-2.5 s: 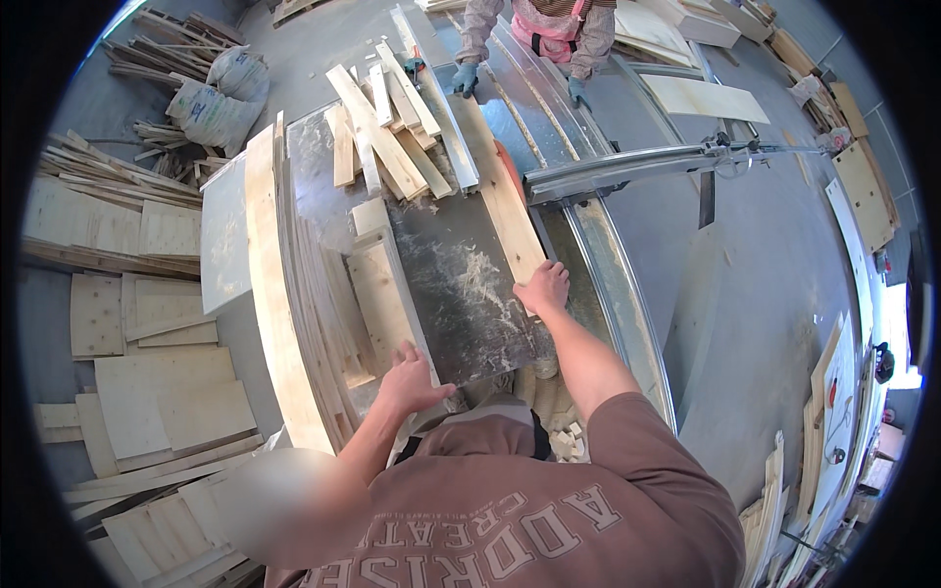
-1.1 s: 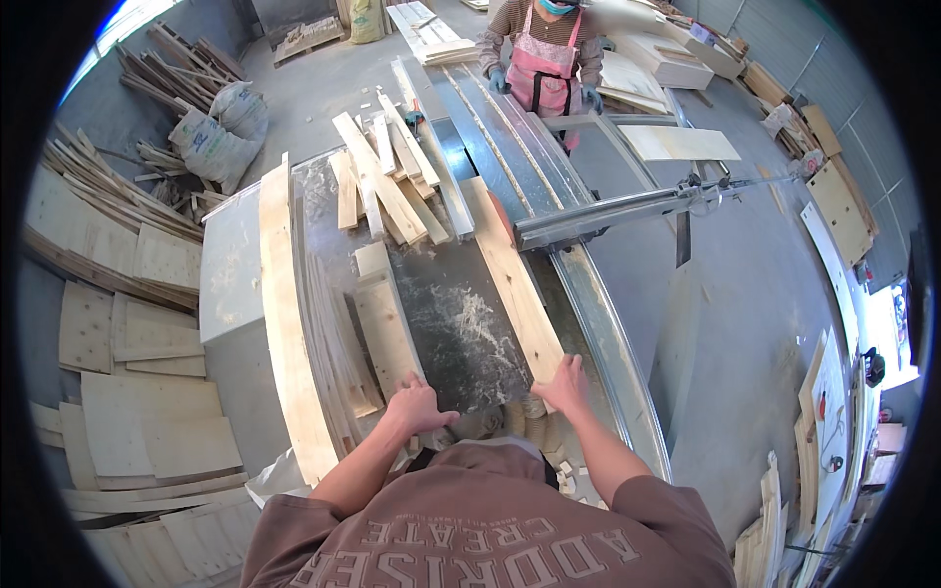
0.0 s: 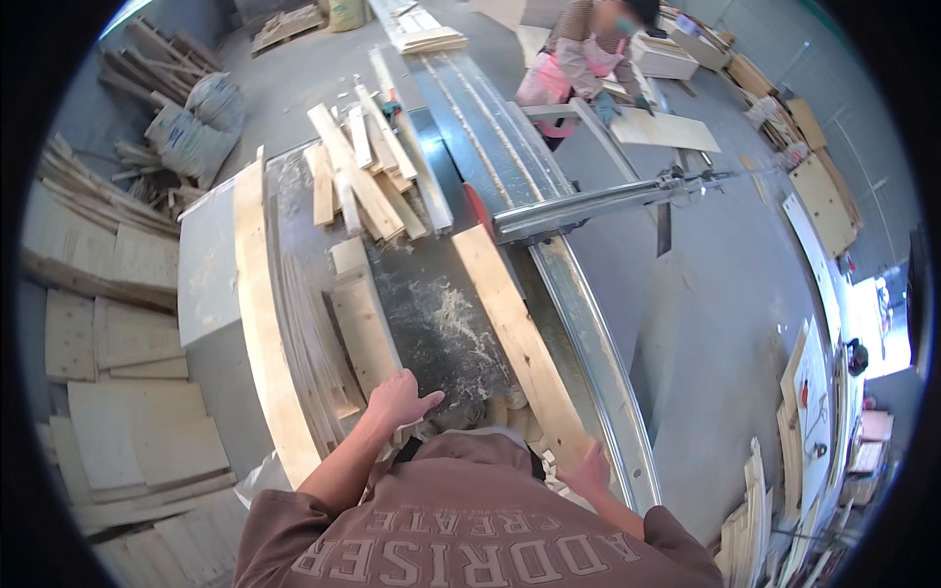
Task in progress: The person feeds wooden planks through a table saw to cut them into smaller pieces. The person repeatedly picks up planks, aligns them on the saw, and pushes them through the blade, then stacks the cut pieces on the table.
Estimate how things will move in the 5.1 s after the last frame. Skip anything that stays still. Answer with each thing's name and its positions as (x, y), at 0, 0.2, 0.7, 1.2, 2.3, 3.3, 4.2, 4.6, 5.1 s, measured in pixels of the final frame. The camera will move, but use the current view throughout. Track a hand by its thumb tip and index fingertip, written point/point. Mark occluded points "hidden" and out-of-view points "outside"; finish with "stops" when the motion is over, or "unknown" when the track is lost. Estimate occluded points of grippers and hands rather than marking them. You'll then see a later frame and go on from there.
knotty pine plank: (518, 338) (512, 328) (271, 225) (260, 279) (266, 307) stops
left hand: (443, 400)/(405, 386) (462, 400)/(427, 383) (351, 325)/(260, 302) (311, 395)/(258, 365) (309, 392)/(257, 363) (327, 378)/(271, 351) (433, 403)/(396, 385) (439, 408)/(401, 394) (438, 410)/(401, 394)
right hand: (556, 473)/(589, 443) (557, 479)/(593, 445) (350, 443)/(358, 363) (404, 434)/(413, 400) (419, 432)/(422, 429) (426, 433)/(447, 437) (434, 427)/(459, 432) stops

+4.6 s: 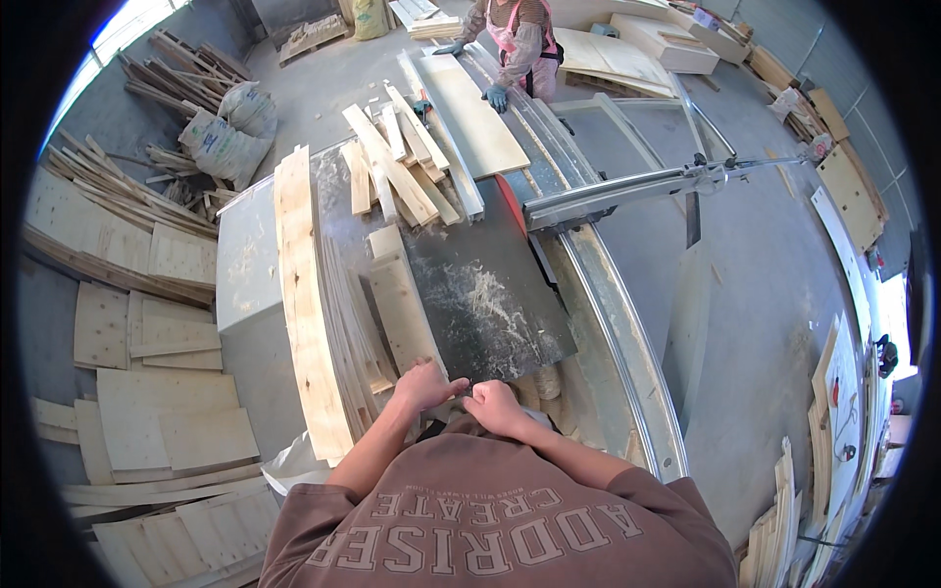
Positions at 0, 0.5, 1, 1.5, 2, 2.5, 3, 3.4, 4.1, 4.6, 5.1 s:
long pale wooden plank: (465, 113) (465, 113) (465, 113) (465, 113) (465, 113) (465, 113) (465, 113) (516, 162) (515, 178) (522, 204) (528, 234)
left hand: (466, 385)/(430, 374) (466, 388)/(430, 374) (466, 389)/(430, 374) (464, 389)/(428, 372) (464, 386)/(429, 372) (465, 372)/(436, 363) (464, 369)/(442, 356) (454, 375)/(431, 357) (460, 355)/(438, 352) (469, 341)/(445, 329) (482, 336)/(458, 319)
right hand: (463, 401)/(487, 406) (464, 399)/(486, 404) (464, 395)/(485, 402) (464, 397)/(479, 400) (465, 392)/(477, 394) (494, 351)/(505, 350) (520, 309)/(543, 296) (525, 307)/(555, 287) (545, 347)/(573, 325) (560, 378)/(589, 354) (578, 414)/(605, 388)

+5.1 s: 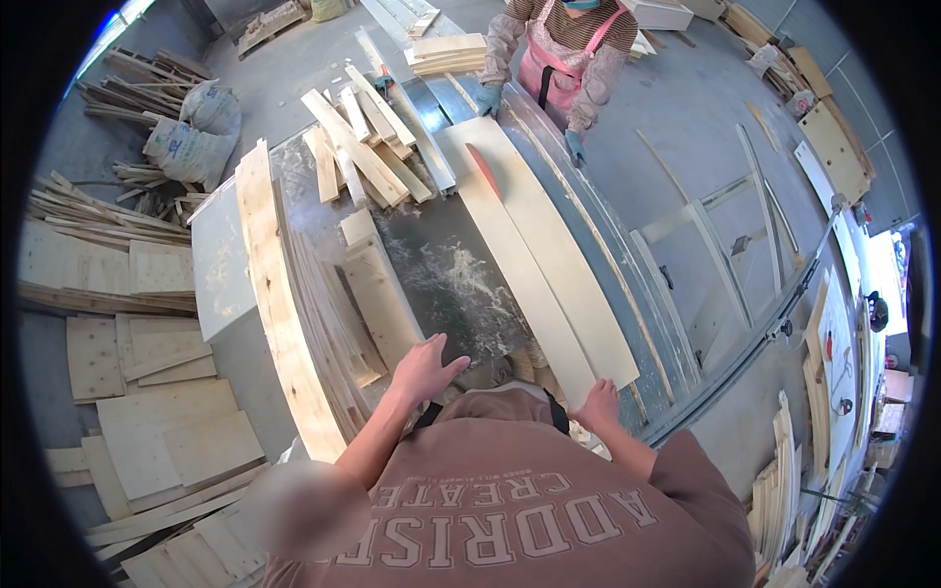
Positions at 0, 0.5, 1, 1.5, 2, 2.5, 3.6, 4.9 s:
long pale wooden plank: (515, 262) (530, 288) (551, 331) (489, 282) (305, 235) (299, 291) (300, 306) (300, 306)
left hand: (466, 361)/(440, 337) (501, 359)/(478, 339) (553, 336)/(555, 344) (535, 297)/(512, 299) (353, 276)/(269, 257) (341, 344)/(277, 316) (363, 387)/(309, 349) (376, 421)/(322, 379)
right hand: (571, 414)/(600, 387) (584, 447)/(613, 421) (612, 501)/(641, 480) (610, 466)/(632, 457) (380, 390)/(412, 400) (357, 424)/(397, 423) (456, 402)/(460, 388) (465, 445)/(474, 437)

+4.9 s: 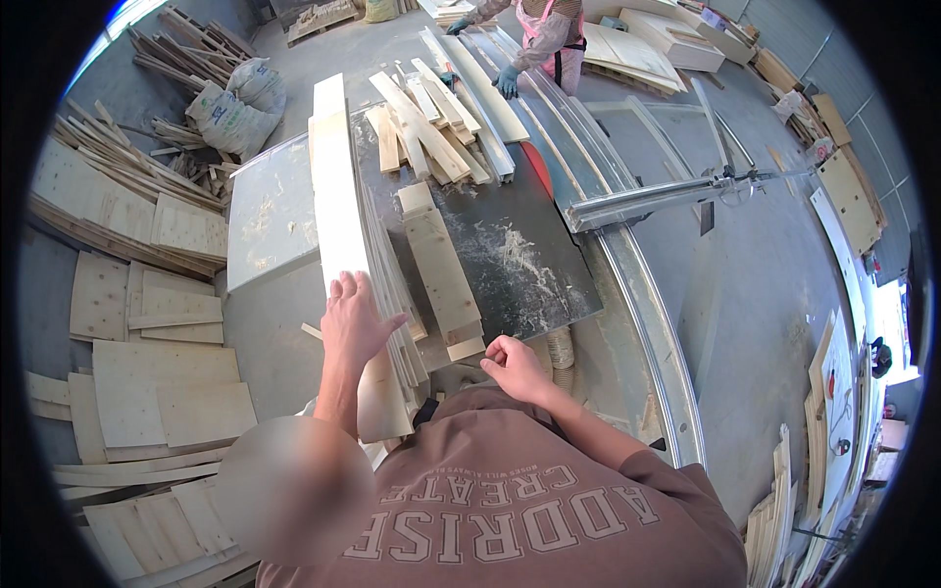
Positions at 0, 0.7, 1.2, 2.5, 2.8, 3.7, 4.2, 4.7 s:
smooth pale wooden plank: (487, 85) (487, 85) (487, 85) (487, 85) (487, 85) (487, 85) (542, 170) (552, 179)
right hand: (483, 364)/(492, 359) (484, 367)/(493, 362) (483, 364)/(492, 359) (479, 353)/(488, 348) (478, 350)/(487, 346) (530, 296)/(539, 295) (541, 264)/(561, 248) (548, 282)/(572, 267)

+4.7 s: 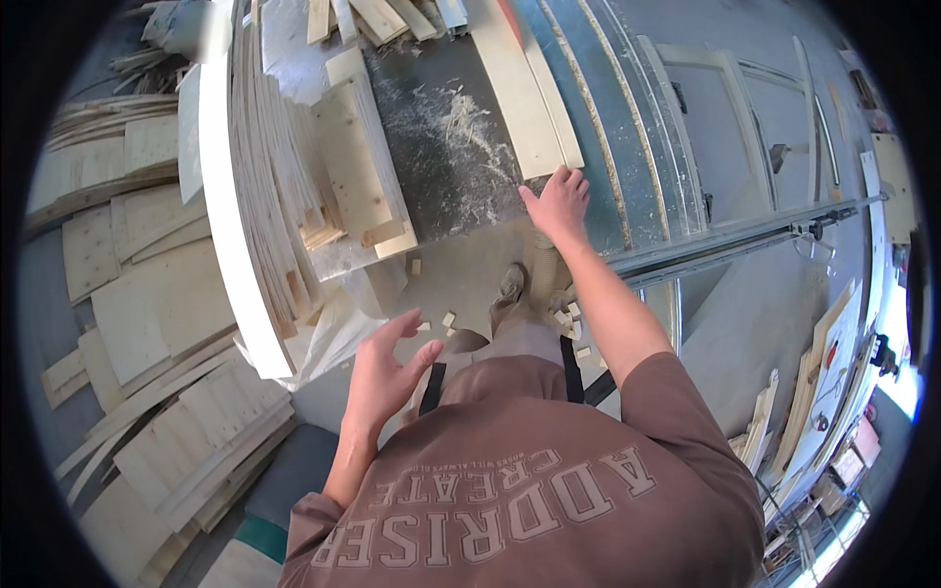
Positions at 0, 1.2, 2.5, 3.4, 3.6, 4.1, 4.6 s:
smooth pale wooden plank: (512, 76) (495, 34) (521, 74) (530, 77) (530, 80) (537, 114) (554, 136)
left hand: (439, 347)/(416, 313) (409, 279)/(402, 243) (516, 216)/(501, 187) (539, 195)/(526, 204) (543, 195)/(531, 201) (552, 212)/(542, 216) (575, 250)/(574, 248)
right hand: (526, 190)/(562, 176) (558, 199)/(564, 217) (564, 253)/(563, 255) (568, 268)/(567, 268) (569, 269)/(568, 268) (581, 313)/(580, 312) (587, 395)/(591, 389)

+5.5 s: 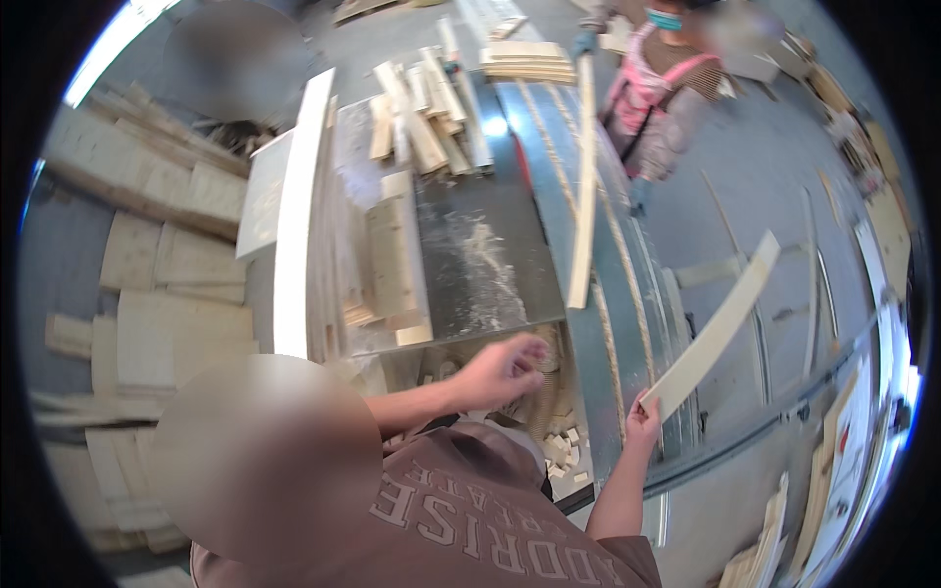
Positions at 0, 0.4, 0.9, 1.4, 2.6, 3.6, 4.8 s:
long pale wooden plank: (296, 228) (296, 228) (284, 233) (260, 216) (256, 185) (257, 185) (245, 202)
smooth pale wooden plank: (720, 331) (560, 61) stops
stack of long wooden planks: (319, 240) (319, 240) (302, 244) (279, 230) (275, 198) (277, 199) (264, 213)
left hand: (538, 381)/(545, 351) (320, 280)/(278, 256) (286, 269)/(311, 277) (263, 240)/(295, 253) (258, 229)/(285, 242) (261, 237)/(288, 244) (269, 222)/(289, 230)
right hand: (659, 400)/(654, 395) (557, 350)/(550, 357) (305, 275)/(340, 281) (276, 238)/(310, 263) (258, 240)/(299, 263) (261, 258)/(307, 279) (253, 271)/(280, 283)

